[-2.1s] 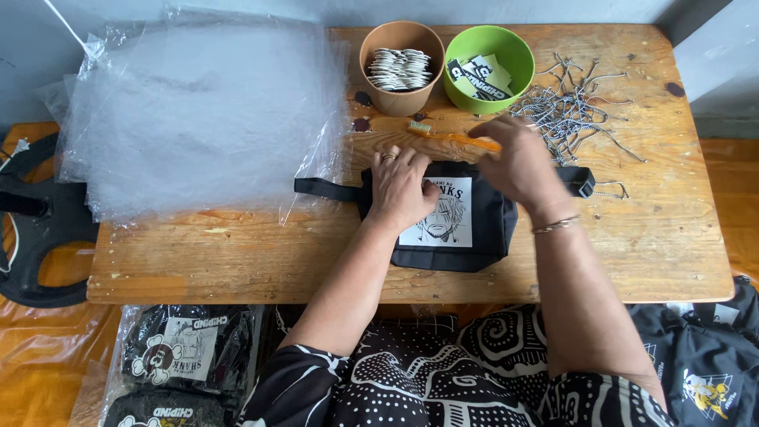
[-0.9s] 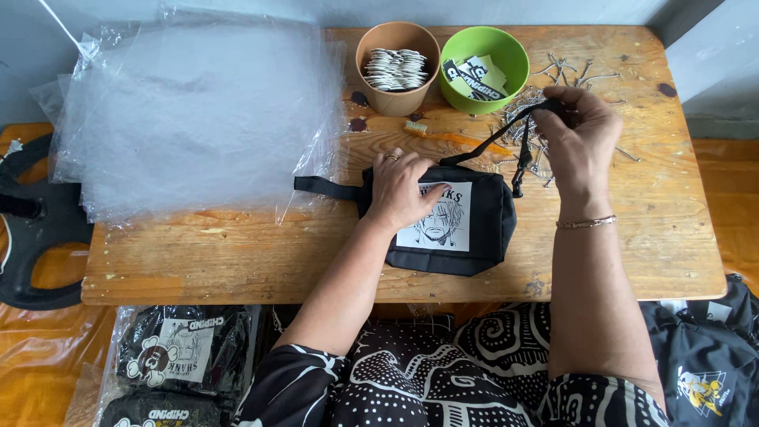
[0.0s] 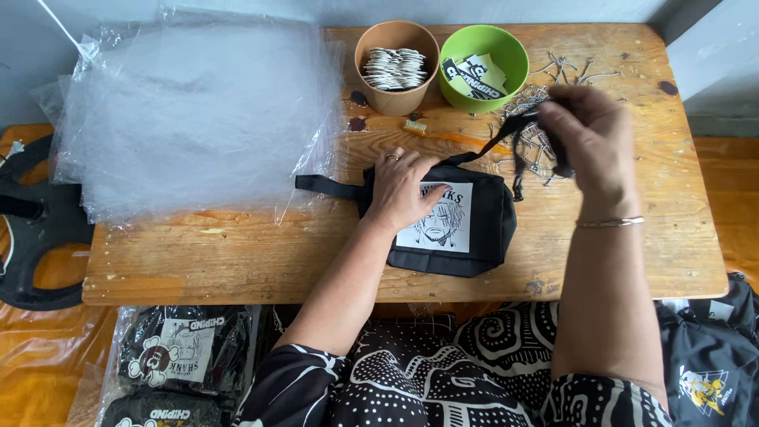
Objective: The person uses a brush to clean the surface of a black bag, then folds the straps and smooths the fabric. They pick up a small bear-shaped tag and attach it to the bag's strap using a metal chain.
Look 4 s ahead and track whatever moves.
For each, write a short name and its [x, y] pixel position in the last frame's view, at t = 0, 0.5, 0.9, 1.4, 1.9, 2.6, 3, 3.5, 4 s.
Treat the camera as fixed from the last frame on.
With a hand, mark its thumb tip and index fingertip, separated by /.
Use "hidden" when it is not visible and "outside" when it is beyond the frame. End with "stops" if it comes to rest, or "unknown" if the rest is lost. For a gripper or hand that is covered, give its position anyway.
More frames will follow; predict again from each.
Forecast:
left hand: [447, 187]/[437, 163] [445, 187]/[444, 166] [448, 193]/[439, 178] [446, 191]/[441, 174] [446, 192]/[440, 175] [451, 187]/[444, 171] [446, 185]/[440, 173] [451, 184]/[449, 175] [447, 181]/[445, 180]
right hand: [542, 109]/[549, 90] [476, 145]/[504, 70] [486, 131]/[518, 123] [472, 130]/[485, 117] [476, 130]/[478, 122] [475, 155]/[475, 123] [492, 133]/[485, 107] [443, 164]/[437, 128] [457, 167]/[444, 132]

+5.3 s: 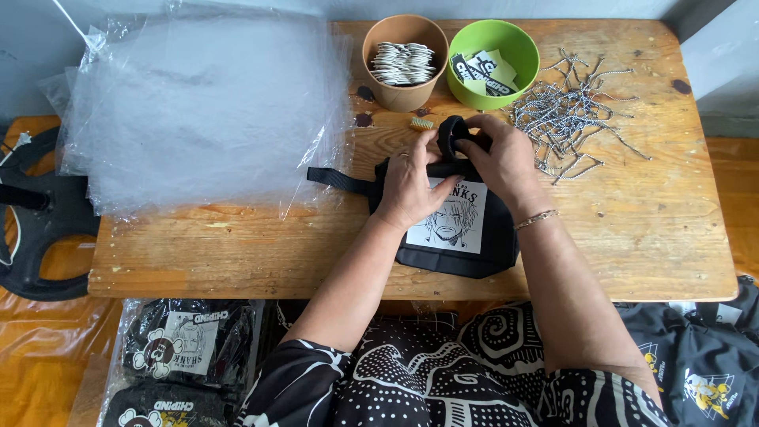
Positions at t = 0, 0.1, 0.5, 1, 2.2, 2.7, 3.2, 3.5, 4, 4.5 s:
left hand: [457, 178]/[436, 132] [456, 185]/[437, 132] [447, 181]/[447, 125] [444, 178]/[421, 166] [419, 156]/[420, 152] [412, 159]/[416, 156] [412, 167]/[415, 168] [411, 167]/[420, 172] [438, 165]/[426, 175] [436, 183]/[424, 170]
right hand: [461, 139]/[464, 121] [458, 147]/[465, 130] [456, 162]/[448, 158] [457, 180]/[459, 147] [461, 181]/[461, 149] [461, 178]/[462, 166] [454, 176]/[450, 145] [447, 178]/[443, 160] [444, 176]/[455, 165] [445, 177]/[454, 164]

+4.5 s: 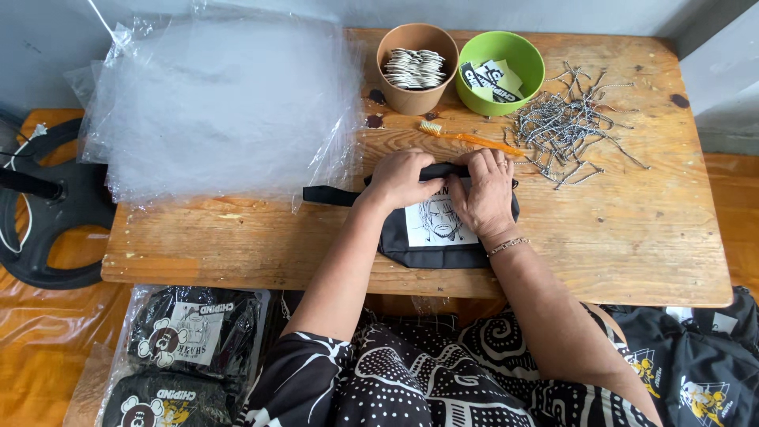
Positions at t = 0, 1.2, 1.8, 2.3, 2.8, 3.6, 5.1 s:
left hand: [442, 184]/[431, 171] [427, 177]/[403, 178] [444, 187]/[419, 172] [446, 176]/[417, 167] [451, 180]/[421, 172] [441, 173]/[425, 147] [471, 210]/[458, 156]
right hand: [451, 178]/[460, 166] [441, 176]/[456, 180] [461, 183]/[453, 166] [457, 183]/[467, 178] [456, 177]/[454, 176] [459, 184]/[464, 156] [480, 167]/[486, 168]

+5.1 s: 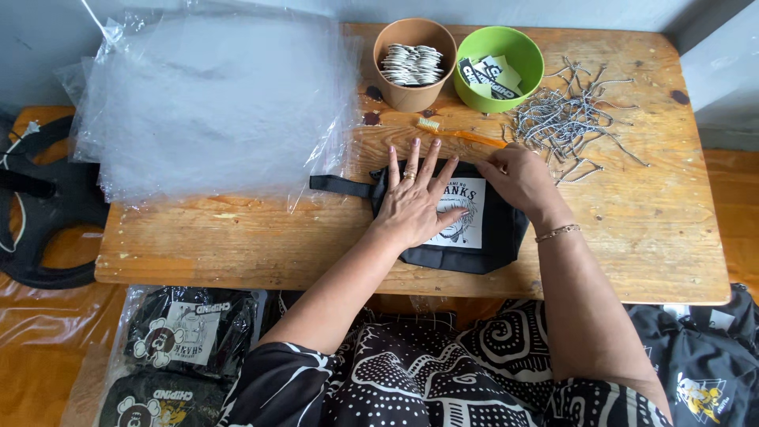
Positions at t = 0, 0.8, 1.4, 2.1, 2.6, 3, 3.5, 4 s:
black pouch bag with white portrait patch and straps: [449, 216] [447, 215] [438, 207] stops
left hand: [469, 209]/[457, 155] [466, 209]/[453, 158] [473, 194]/[468, 156] [474, 196]/[473, 149] [478, 191]/[476, 159] [460, 193]/[465, 152] [458, 192]/[463, 144] [464, 178]/[463, 138]
right hand: [478, 165]/[484, 166] [488, 189]/[492, 170] [480, 167]/[474, 166] [487, 162]/[489, 170] [477, 152]/[487, 143] [442, 202]/[467, 166] [445, 194]/[465, 155] [460, 184]/[502, 149]

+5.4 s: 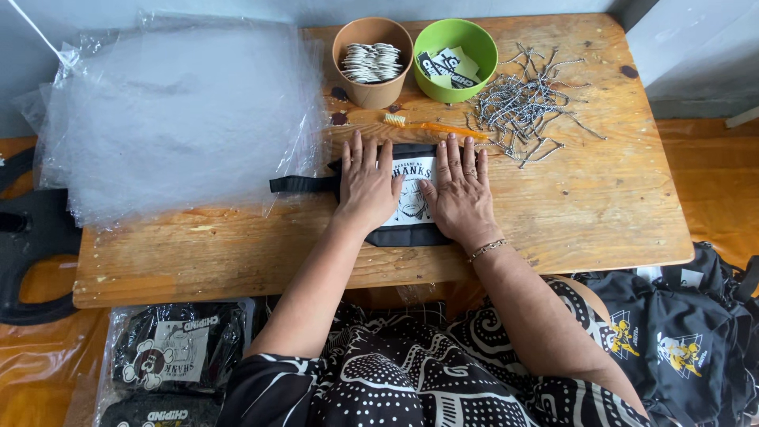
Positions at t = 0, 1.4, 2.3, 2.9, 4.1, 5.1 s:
black pouch bag with white portrait patch and straps: [410, 193] [421, 170] [415, 175] [415, 176] [419, 175] [413, 155]
left hand: [402, 175]/[388, 144] [392, 204]/[399, 182] [407, 168]/[395, 142] [406, 173]/[393, 142] [407, 172]/[392, 142] [413, 157]/[421, 136]
right hand: [418, 182]/[441, 144] [449, 219]/[460, 191] [424, 174]/[451, 142] [416, 169]/[454, 140] [394, 239]/[411, 184] [466, 166]/[474, 125]

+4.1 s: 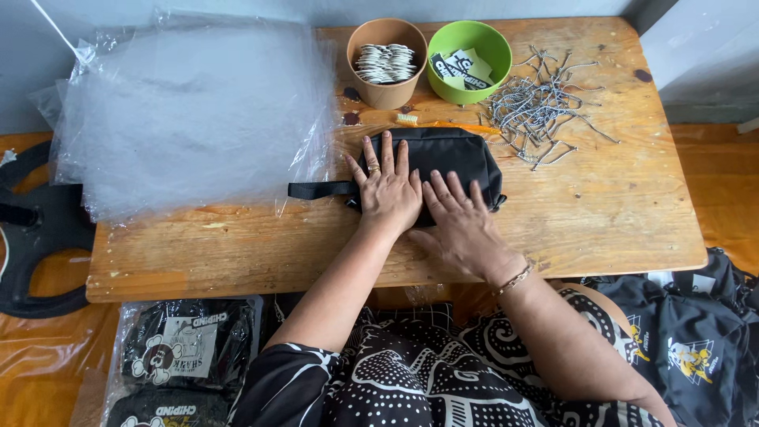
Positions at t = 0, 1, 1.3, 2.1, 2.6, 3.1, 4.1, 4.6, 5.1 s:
black pouch bag with white portrait patch and straps: [429, 177] [426, 157] [428, 195] [409, 194] stops
left hand: [417, 174]/[402, 143] [426, 159]/[434, 138] [421, 151]/[420, 149] [427, 184]/[421, 143] [432, 181]/[421, 145] [429, 205]/[417, 145] [443, 179]/[430, 140] [433, 179]/[426, 142] [433, 173]/[442, 139]
right hand: [404, 240]/[421, 185] [478, 168]/[488, 127] [467, 154]/[477, 129] [422, 177]/[451, 135] [446, 163]/[454, 157] [430, 174]/[424, 165] [447, 169]/[444, 156] [440, 174]/[434, 164] [440, 178]/[442, 177]

